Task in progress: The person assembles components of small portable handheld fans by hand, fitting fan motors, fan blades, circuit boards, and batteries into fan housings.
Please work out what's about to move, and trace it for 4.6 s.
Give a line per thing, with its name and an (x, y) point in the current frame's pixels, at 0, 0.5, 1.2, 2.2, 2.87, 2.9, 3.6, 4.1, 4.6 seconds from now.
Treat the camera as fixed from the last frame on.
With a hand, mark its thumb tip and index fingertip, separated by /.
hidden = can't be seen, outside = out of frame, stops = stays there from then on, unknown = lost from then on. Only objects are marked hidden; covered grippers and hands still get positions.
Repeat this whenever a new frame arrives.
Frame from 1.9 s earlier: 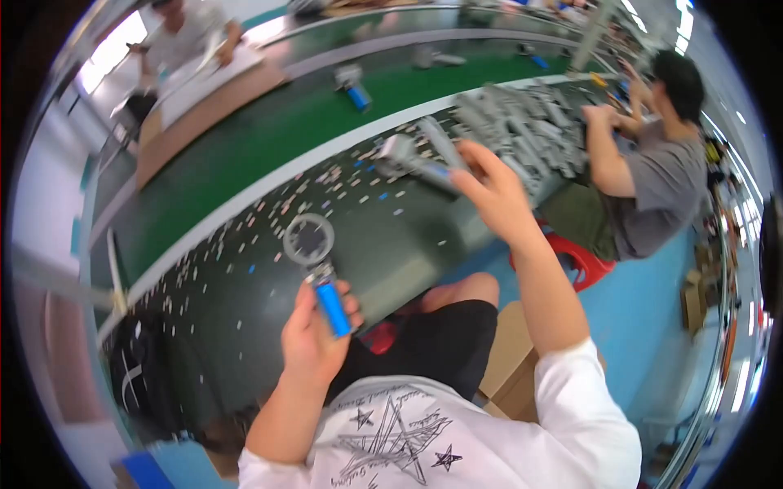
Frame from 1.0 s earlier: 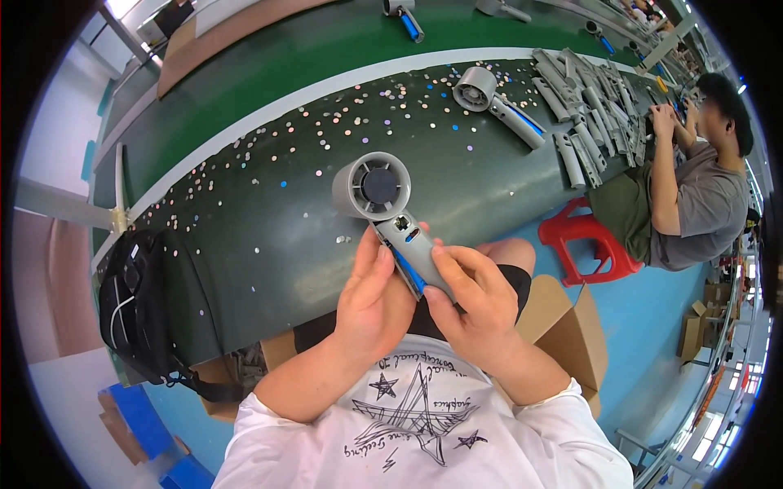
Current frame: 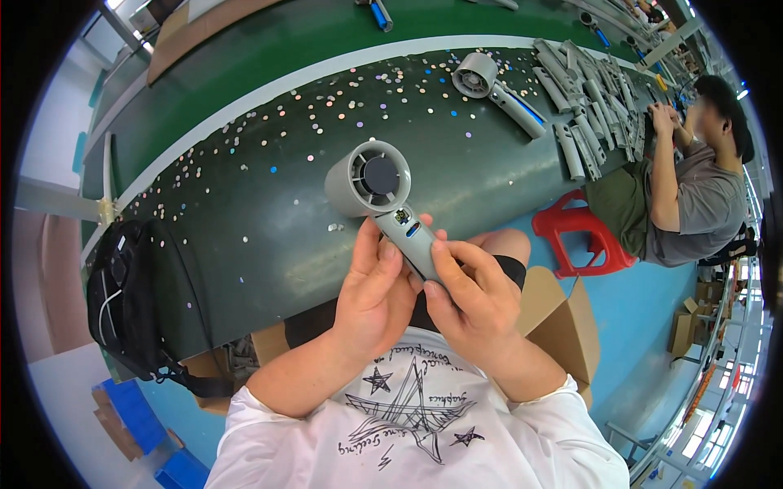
gray handheld fan body with blue battery: (387, 210) (370, 220) (407, 268) (391, 272) (413, 250) (417, 246) (402, 154) (343, 82) outside
gray plastic handle cover: (414, 243) (409, 247) (426, 295) (413, 301) (423, 276) (428, 272) (436, 204) (389, 115) hidden
gray handheld fan body with blue battery: (378, 11) (378, 11) (378, 11) (378, 11) (378, 11) (378, 11) (378, 11) (378, 11) (245, 19)
left hand: (389, 247)/(396, 207) (378, 241)/(391, 200) (414, 296)/(307, 207) (397, 304)/(283, 213) (408, 305)/(323, 175) (410, 309)/(329, 166) (418, 203)/(369, 99) (363, 108)/(306, 50) (260, 63)/(248, 64)
right hand: (430, 281)/(434, 248) (420, 292)/(428, 246) (429, 324)/(448, 274) (423, 332)/(434, 294) (437, 297)/(432, 258) (442, 292)/(431, 250) (453, 199)/(416, 170) (403, 89)/(382, 98) (310, 6)/(312, 5)

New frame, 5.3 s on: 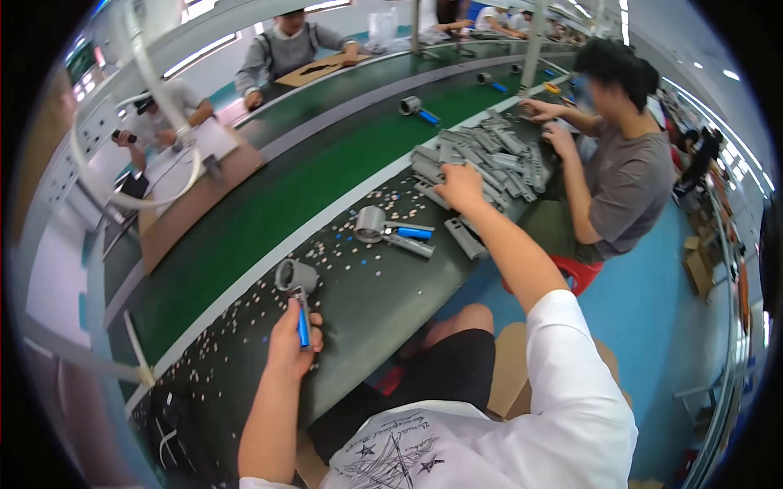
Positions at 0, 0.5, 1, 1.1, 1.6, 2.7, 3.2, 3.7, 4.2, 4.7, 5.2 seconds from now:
gray handheld fan body with blue battery: (298, 295) (309, 335) (319, 352) (318, 356) (329, 357) (353, 370) (328, 365) (324, 363) (326, 355) (334, 348) (338, 348)
gray plastic handle cover: (436, 193) (405, 241) (364, 344) (376, 316) (361, 312) (361, 312) (360, 307) (362, 319) (368, 330) (342, 371) (352, 356)
left hand: (288, 300)/(307, 308) (286, 353)/(320, 346) (301, 369)/(329, 352) (303, 368)/(330, 352) (328, 368)/(338, 357) (340, 372)/(355, 368) (317, 369)/(332, 366) (311, 365)/(328, 362) (314, 360)/(332, 358) (326, 359)/(345, 362) (325, 352)/(345, 347)
right hand: (437, 190)/(445, 176) (422, 261)/(417, 231) (393, 359)/(387, 332) (402, 330)/(401, 309) (361, 393)/(348, 352) (370, 409)/(354, 368) (383, 322)/(365, 302) (367, 345)/(365, 322) (394, 351)/(380, 323) (377, 384)/(359, 361) (390, 380)/(379, 349)

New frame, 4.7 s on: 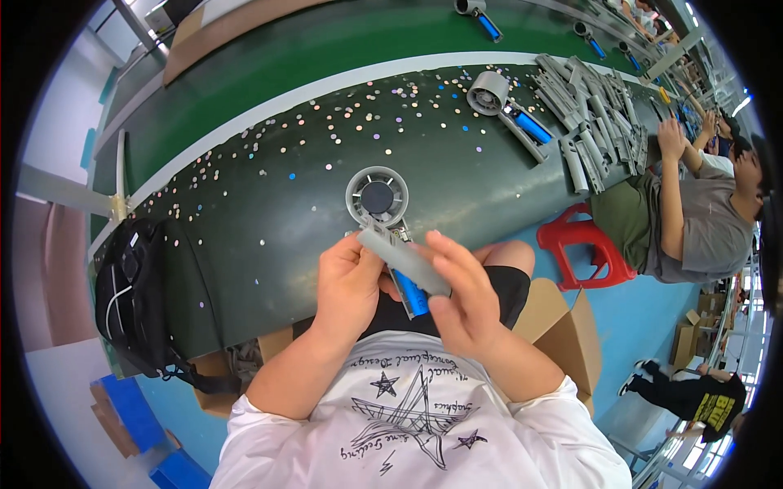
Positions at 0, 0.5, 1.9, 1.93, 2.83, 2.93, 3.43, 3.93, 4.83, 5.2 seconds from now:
gray handheld fan body with blue battery: (387, 221) (393, 224) (399, 241) (401, 240) (393, 233) (393, 231) (402, 232) (402, 225) (418, 220) (418, 222)
gray plastic handle cover: (404, 259) (433, 243) (441, 253) (442, 251) (463, 257) (453, 263) (436, 265) (431, 261) (443, 254) (443, 255)
left hand: (375, 234)/(397, 246) (378, 223)/(406, 226) (423, 261)/(417, 236) (424, 260)/(417, 236) (411, 259)/(410, 228) (415, 258)/(411, 230) (423, 257)/(409, 233) (424, 267)/(401, 221) (427, 273)/(418, 221) (427, 274)/(421, 221)
right hand: (437, 294)/(433, 253) (463, 297)/(470, 247) (469, 298)/(481, 244) (471, 295)/(482, 241) (488, 294)/(492, 253) (478, 303)/(479, 269) (465, 316)/(460, 291) (450, 318)/(447, 289) (468, 308)/(467, 281) (471, 310)/(469, 282)

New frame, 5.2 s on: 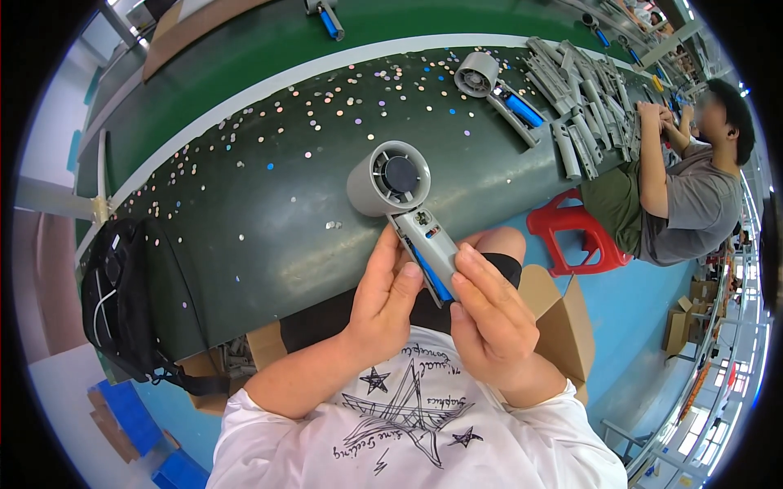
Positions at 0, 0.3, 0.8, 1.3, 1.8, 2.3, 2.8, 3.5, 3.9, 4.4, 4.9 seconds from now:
gray handheld fan body with blue battery: (404, 210) (403, 213) (388, 218) (373, 249) (380, 275) (393, 270) (394, 260) (398, 273) (404, 271) (405, 251) (408, 241)
gray plastic handle cover: (431, 246) (429, 249) (406, 242) (418, 284) (426, 302) (431, 295) (429, 282) (436, 306) (437, 297) (442, 283) (434, 275)
left hand: (414, 266)/(407, 210) (416, 270)/(407, 215) (402, 264)/(398, 215) (395, 277)/(286, 179) (413, 318)/(315, 225) (421, 309)/(341, 210) (425, 296)/(336, 218) (430, 330)/(354, 202) (426, 301)/(356, 215) (425, 271)/(357, 188) (422, 286)/(366, 167)
right hand: (462, 303)/(459, 274) (460, 305)/(456, 277) (430, 313)/(428, 278) (432, 315)/(439, 268) (428, 329)/(445, 289) (422, 319)/(442, 286) (424, 307)/(442, 276) (428, 335)/(443, 298) (427, 317)/(448, 283) (429, 306)/(449, 264) (450, 263)/(431, 289)

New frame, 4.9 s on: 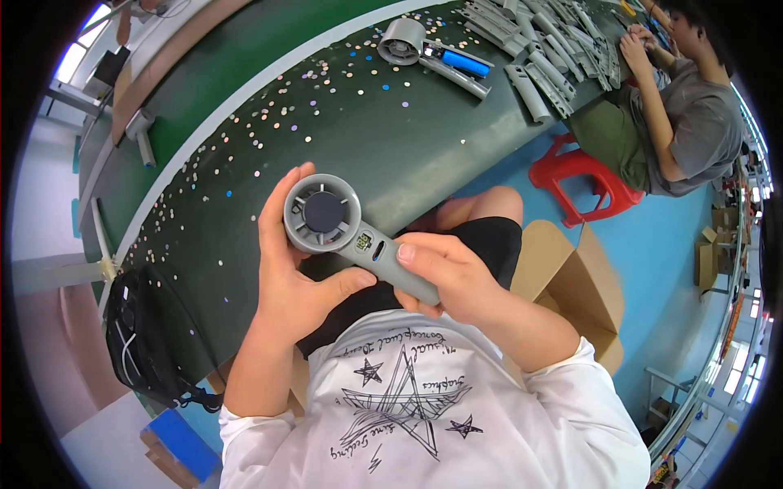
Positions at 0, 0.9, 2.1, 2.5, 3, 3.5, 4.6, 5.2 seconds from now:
gray handheld fan body with blue battery: (351, 235) (354, 257) (378, 280) (282, 207) (290, 280) (313, 314) (409, 83) (401, 66)
gray plastic handle cover: (390, 262) (388, 284) hidden (320, 211) (336, 283) (354, 317) hidden (425, 77)
gray handheld fan body with blue battery: (141, 134) (141, 134) (141, 134) (141, 134) (141, 134) (141, 134) (101, 208) (154, 105)
left hand: (372, 277)/(295, 174) (379, 287)/(310, 188) (415, 327)/(419, 304) (300, 263)/(269, 211) (290, 331)/(239, 271) (344, 335)/(304, 280) (114, 215)/(115, 221) (145, 140)/(132, 121)
right hand: (401, 247)/(393, 276) (402, 289)/(389, 292) (334, 273)/(305, 208) (316, 254)/(302, 210) (351, 309)/(370, 259) (374, 342)/(386, 295) (446, 107)/(456, 91) (421, 88)/(430, 78)

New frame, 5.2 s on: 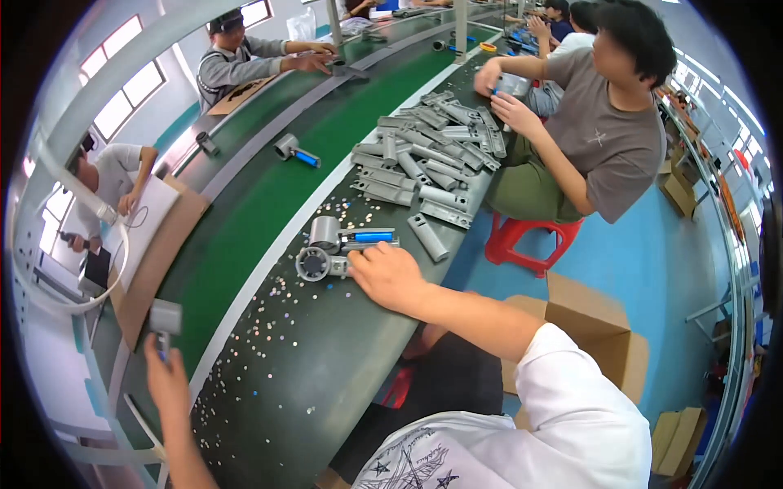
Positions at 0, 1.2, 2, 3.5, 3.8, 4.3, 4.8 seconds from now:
gray handheld fan body with blue battery: (164, 329) (285, 413) (287, 424) (285, 427) (311, 424) (328, 427) (274, 392)
gray plastic handle cover: hidden (371, 402) (350, 413) (349, 417) (368, 424) (370, 427) (323, 388)
left hand: (167, 356)/(149, 341) (292, 423)/(315, 386) (313, 444)/(319, 394) (332, 424)/(321, 388) (343, 436)/(264, 409) (369, 440)/(274, 431) (307, 391)/(239, 384)
right hand: (353, 270)/(356, 259) (388, 414)/(368, 388) (369, 427)/(352, 399) (375, 431)/(360, 397) (391, 434)/(376, 405) (392, 439)/(382, 410) (331, 396)/(336, 375)

